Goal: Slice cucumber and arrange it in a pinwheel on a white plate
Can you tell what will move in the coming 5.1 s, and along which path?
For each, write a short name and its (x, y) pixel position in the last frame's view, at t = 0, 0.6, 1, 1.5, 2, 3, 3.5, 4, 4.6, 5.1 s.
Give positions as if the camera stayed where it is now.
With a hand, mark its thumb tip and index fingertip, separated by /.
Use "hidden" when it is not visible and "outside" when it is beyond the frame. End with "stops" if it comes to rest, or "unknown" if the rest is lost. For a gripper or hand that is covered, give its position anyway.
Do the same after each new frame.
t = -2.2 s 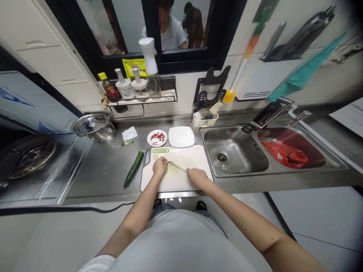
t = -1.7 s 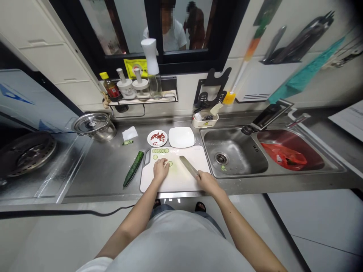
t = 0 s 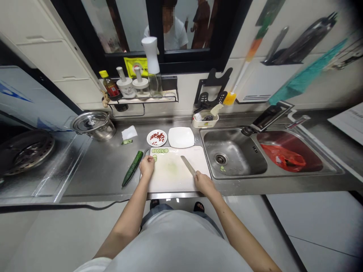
kitchen knife: (190, 168) (190, 168) (190, 168) (190, 168) (190, 168) (180, 176) (179, 175) (177, 172) stops
cucumber slice: (166, 151) (166, 151) (166, 151) (167, 151) (169, 163) (167, 165) stops
left hand: (153, 159)/(153, 158) (152, 159)/(153, 158) (158, 156)/(158, 153) (165, 152)/(166, 150) (167, 162)/(168, 161) (163, 163)/(164, 161) stops
right hand: (196, 175)/(196, 177) (196, 175)/(196, 177) (196, 175)/(196, 177) (196, 176)/(196, 177) (196, 176)/(196, 178) (188, 184)/(188, 185) (190, 182)/(188, 182) (189, 180)/(186, 179) stops

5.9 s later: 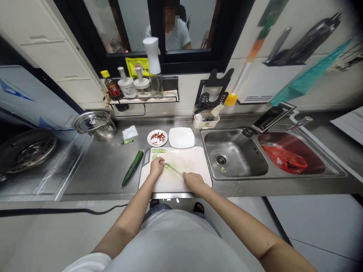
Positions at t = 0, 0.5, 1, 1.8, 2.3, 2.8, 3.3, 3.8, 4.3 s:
kitchen knife: (176, 172) (177, 170) (179, 171) (189, 165) stops
cucumber slice: (167, 166) (167, 166) (167, 166) (169, 166) (156, 162) (156, 161) hidden hidden hidden
left hand: (162, 163)/(164, 161) (162, 163)/(164, 161) (162, 162)/(164, 161) (166, 166)/(167, 166) (154, 162)/(155, 160) (152, 161)/(153, 161) (159, 155)/(160, 152) (163, 152)/(163, 150) (162, 152)/(163, 149)
right hand: (188, 178)/(185, 178) (188, 174)/(186, 175) (189, 177)/(188, 178) (195, 174)/(194, 174) stops

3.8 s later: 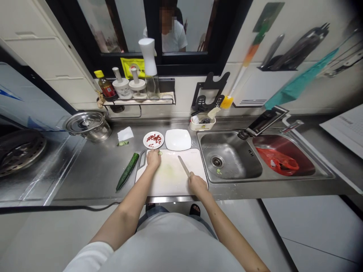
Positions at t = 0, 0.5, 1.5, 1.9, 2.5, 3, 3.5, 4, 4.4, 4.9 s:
kitchen knife: (185, 168) (185, 168) (185, 168) (185, 167) (185, 168) (185, 167) (185, 168) (185, 168) (183, 171) (178, 178)
cucumber slice: (161, 153) (161, 153) (160, 154) (160, 154) (160, 154) (161, 154) (163, 157) (167, 167) stops
left hand: (159, 154)/(159, 152) (157, 154)/(159, 152) (158, 154)/(159, 153) (157, 154)/(159, 153) (157, 155)/(159, 153) (159, 154)/(159, 153) (161, 156)/(162, 155) (164, 165)/(167, 164) stops
right hand: (192, 177)/(190, 177) (191, 177)/(190, 177) (191, 177)/(190, 177) (191, 177)/(190, 177) (191, 177)/(190, 177) (191, 177)/(190, 177) (191, 178)/(190, 177) (191, 178)/(190, 177) (191, 181)/(190, 181) (187, 188)/(186, 188)

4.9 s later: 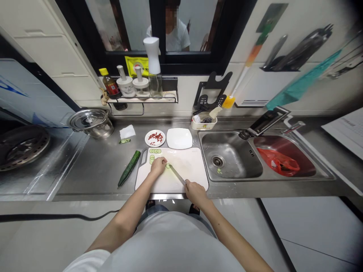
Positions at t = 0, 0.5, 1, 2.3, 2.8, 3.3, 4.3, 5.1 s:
kitchen knife: (179, 176) (178, 175) (178, 175) (177, 172) (177, 171) (178, 173) (181, 177) (185, 171)
right hand: (187, 185)/(186, 186) (188, 185)/(186, 185) (188, 184)/(185, 183) (189, 180)/(186, 180) (189, 179)/(186, 179) (190, 181)/(186, 181) (190, 185)/(190, 185) (193, 179)/(193, 181)

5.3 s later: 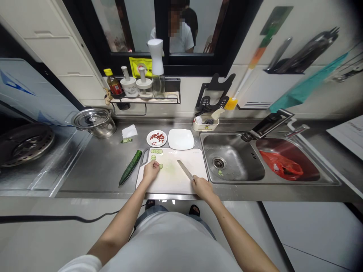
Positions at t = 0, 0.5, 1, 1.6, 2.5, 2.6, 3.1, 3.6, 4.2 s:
kitchen knife: (186, 172) (186, 171) (186, 171) (186, 172) (181, 176) (181, 176) (181, 176) (180, 174) (179, 173)
cucumber slice: (161, 166) (153, 165) hidden hidden (152, 165) stops
cucumber slice: (161, 151) (161, 151) (161, 151) (161, 151) (169, 165) stops
left hand: (160, 166)/(159, 166) (149, 165)/(150, 164) (156, 156)/(158, 152) (161, 153)/(161, 153) (165, 162)/(168, 161) stops
right hand: (194, 180)/(194, 181) (194, 179)/(194, 181) (194, 180)/(193, 181) (194, 180)/(193, 181) (190, 184)/(190, 186) (190, 184)/(190, 186) (191, 184)/(189, 185) (190, 182)/(188, 182) (190, 181)/(186, 181)

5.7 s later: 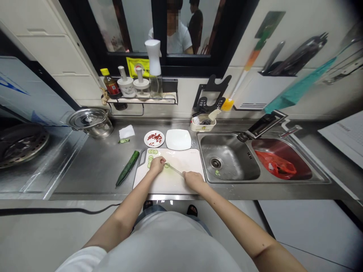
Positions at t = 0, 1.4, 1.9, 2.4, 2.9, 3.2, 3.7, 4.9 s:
kitchen knife: (176, 170) (187, 167) (186, 166) (186, 166) (186, 167) (185, 166) (186, 167) (179, 177)
cucumber slice: (167, 165) (151, 168) hidden hidden hidden hidden (149, 170) (149, 170)
cucumber slice: (155, 152) (155, 152) (155, 152) (156, 152) (160, 155) (167, 161) (170, 166) (170, 166)
left hand: (163, 162)/(165, 161) (149, 167)/(149, 167) (151, 161)/(151, 158) (155, 153)/(155, 152) (159, 155)/(158, 154) (165, 161)/(164, 160) (166, 165)/(166, 165) (165, 164)/(166, 164)
right hand: (188, 176)/(185, 177) (192, 175)/(193, 175) (192, 176)/(192, 176) (192, 176)/(191, 176) (192, 176)/(191, 176) (193, 176)/(192, 176) (192, 176)/(192, 176) (189, 186)/(187, 186)

